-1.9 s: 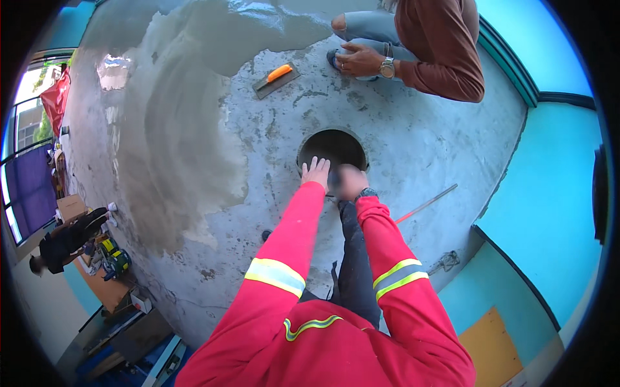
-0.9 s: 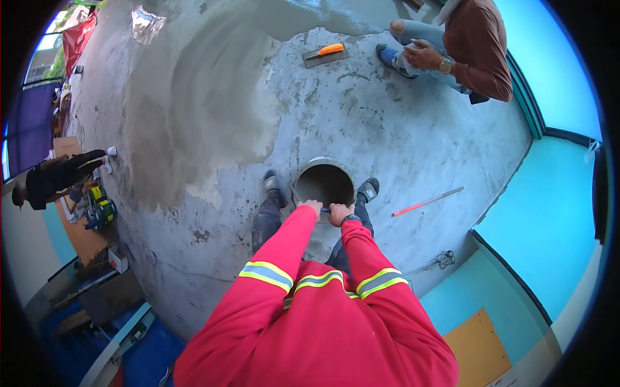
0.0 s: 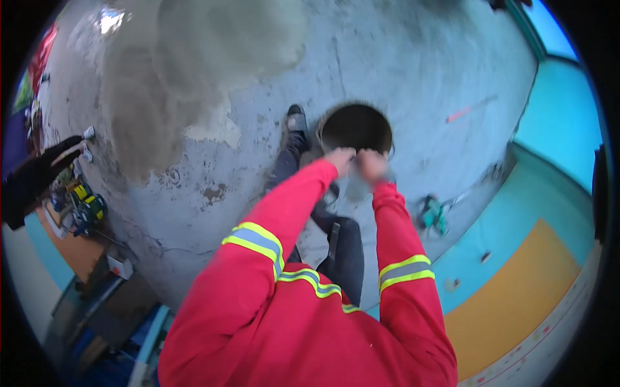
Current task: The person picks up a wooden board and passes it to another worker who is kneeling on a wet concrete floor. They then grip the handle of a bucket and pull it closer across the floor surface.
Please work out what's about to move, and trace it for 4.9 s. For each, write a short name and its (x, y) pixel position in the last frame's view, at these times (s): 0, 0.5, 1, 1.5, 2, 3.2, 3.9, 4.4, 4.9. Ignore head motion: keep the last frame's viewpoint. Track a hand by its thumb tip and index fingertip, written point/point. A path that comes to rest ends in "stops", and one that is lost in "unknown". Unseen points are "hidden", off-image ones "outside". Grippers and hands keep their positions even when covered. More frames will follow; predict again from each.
black cement bucket: (355, 134) (360, 144) stops
left hand: (354, 166)/(354, 155) (341, 183)/(349, 172) (347, 175)/(350, 170) stops
right hand: (360, 163)/(361, 158) (358, 181)/(360, 176) (353, 174)/(357, 174) stops

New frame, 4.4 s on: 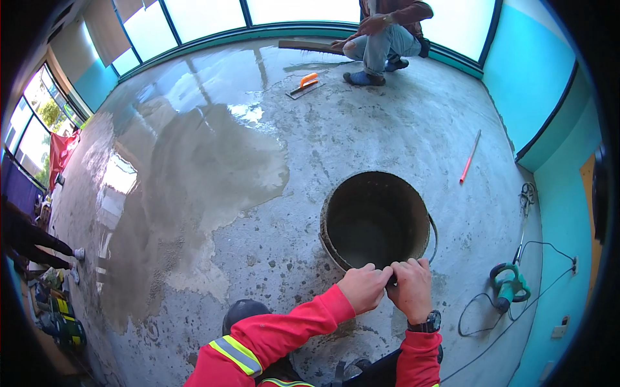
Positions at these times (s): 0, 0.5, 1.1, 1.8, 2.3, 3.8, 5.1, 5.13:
black cement bucket: (375, 223) (376, 222) (382, 227) (385, 233) (385, 229) (376, 224) stops
left hand: (381, 286)/(382, 275) (382, 285)/(383, 274) (375, 287)/(379, 275) (361, 282)/(364, 274) (366, 287)/(367, 279) (376, 289)/(375, 281) stops
right hand: (392, 278)/(394, 274) (393, 277)/(395, 272) (391, 278)/(391, 273) (375, 272)/(377, 272) (381, 276)/(381, 275) (387, 278)/(388, 278) unknown

